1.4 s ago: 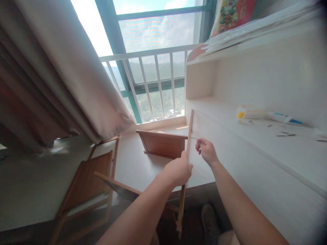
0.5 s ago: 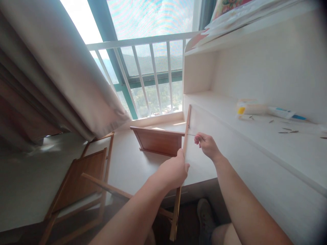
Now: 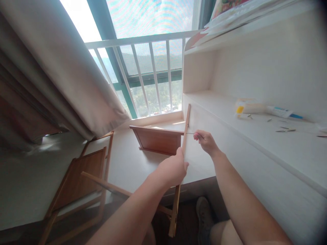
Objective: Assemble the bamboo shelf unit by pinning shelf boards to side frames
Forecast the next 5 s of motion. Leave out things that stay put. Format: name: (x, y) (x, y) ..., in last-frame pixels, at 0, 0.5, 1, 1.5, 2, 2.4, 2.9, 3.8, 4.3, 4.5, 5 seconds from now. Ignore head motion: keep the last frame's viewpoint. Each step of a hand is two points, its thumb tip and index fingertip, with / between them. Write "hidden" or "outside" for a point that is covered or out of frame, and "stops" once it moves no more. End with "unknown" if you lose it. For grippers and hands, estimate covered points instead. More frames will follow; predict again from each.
bamboo side frame with two attached shelf boards: (184, 144) (184, 143) (184, 144) (183, 144) (183, 144) (181, 144) (179, 147) (178, 148) (179, 146) (179, 149) (173, 179)
small metal hex key: (192, 133) (191, 134) (191, 134) (190, 134) (190, 133) (189, 134) (189, 134) (213, 138) (290, 150) (316, 173) (248, 194)
left hand: (188, 164)/(184, 155) (188, 164)/(184, 155) (188, 164)/(184, 156) (187, 162)/(183, 156) (187, 162)/(183, 155) (186, 162)/(182, 155) (185, 162)/(181, 153) (185, 161)/(181, 152) (189, 157)/(179, 153) (185, 157)/(177, 155) (157, 212)/(159, 203)
right hand: (195, 134)/(196, 140) (195, 134)/(195, 141) (194, 133)/(196, 143) (192, 130)/(196, 141) (193, 132)/(194, 141) (193, 133)/(193, 141) (192, 131)/(195, 143) (210, 139)/(208, 139) (276, 157)/(280, 154) (298, 171)/(296, 184) (230, 242)/(219, 243)

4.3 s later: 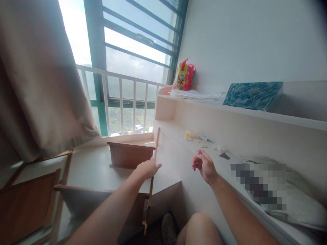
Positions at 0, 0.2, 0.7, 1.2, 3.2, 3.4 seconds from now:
bamboo side frame with two attached shelf boards: (154, 158) (154, 159) (153, 176) (153, 179) (147, 169) (149, 171)
bamboo shelf board: (26, 206) (26, 206) (26, 206) (26, 206) outside outside
small metal hex key: (200, 152) (205, 160) (187, 172) (165, 187) (155, 182) (157, 182)
left hand: (161, 164)/(154, 164) (159, 164)/(152, 165) (142, 201)/(142, 197) (141, 200)/(140, 199) outside outside
right hand: (197, 156)/(198, 155) (201, 159)/(202, 166) (182, 200)/(177, 209) (162, 188)/(161, 198) (142, 194)/(151, 190) (144, 193)/(151, 189)

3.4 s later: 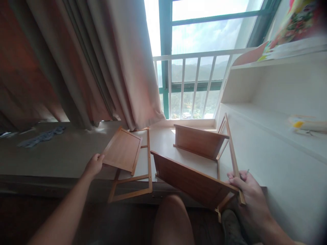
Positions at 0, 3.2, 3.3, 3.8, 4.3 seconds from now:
bamboo side frame with two attached shelf boards: (233, 157) (218, 160) (217, 157) (213, 157) (212, 156)
small metal hex key: (247, 172) hidden hidden hidden (312, 188)
left hand: (104, 155)/(104, 159) (178, 130)/(177, 128) (186, 129)/(184, 127) (208, 126)/(212, 117) (210, 123)/(210, 121)

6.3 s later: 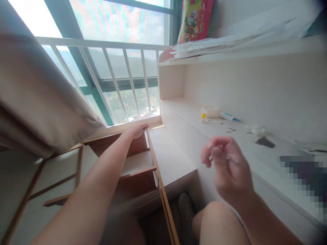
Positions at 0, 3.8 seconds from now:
bamboo side frame with two attached shelf boards: (155, 165) (146, 170)
left hand: (145, 129)/(148, 128) outside
right hand: (213, 148)/(206, 145) (157, 143)/(158, 143)

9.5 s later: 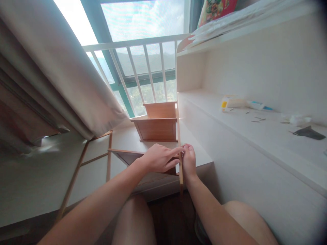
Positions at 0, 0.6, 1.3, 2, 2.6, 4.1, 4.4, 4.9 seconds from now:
bamboo shelf board: (141, 162) (143, 158) (145, 158) stops
small metal hex key: hidden hidden (201, 153) (194, 159) (193, 159) (197, 161) (195, 164) (195, 164)
left hand: (180, 164)/(183, 151) (185, 169)/(183, 150) (184, 168)/(185, 148) (184, 167)/(187, 149) (186, 176)/(188, 150) (185, 177)/(189, 147) stops
right hand: (185, 145)/(183, 146) (189, 148)/(188, 148) (198, 150)/(197, 152) (189, 156)/(188, 160) (188, 156)/(188, 161) (192, 157)/(185, 154) (192, 159)/(185, 152) (191, 160)/(185, 152)

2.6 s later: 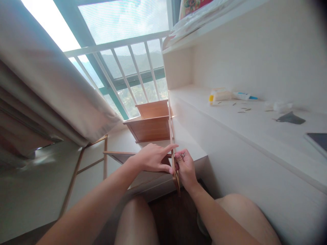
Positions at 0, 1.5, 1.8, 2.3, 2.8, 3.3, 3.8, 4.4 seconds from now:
small metal hex key: (182, 156) (186, 158) (184, 161) (184, 161) (181, 162) (181, 162) stops
left hand: (175, 173)/(177, 147) (175, 175)/(178, 145) (174, 174)/(178, 145) (174, 174)/(178, 144) (174, 173)/(178, 144) (173, 172)/(177, 143) (171, 163)/(175, 147) (173, 161)/(177, 144)
right hand: (177, 153)/(178, 158) (181, 154)/(174, 152) (180, 156)/(174, 150) (180, 157)/(174, 150) (178, 159)/(173, 148) (178, 159)/(173, 149) stops

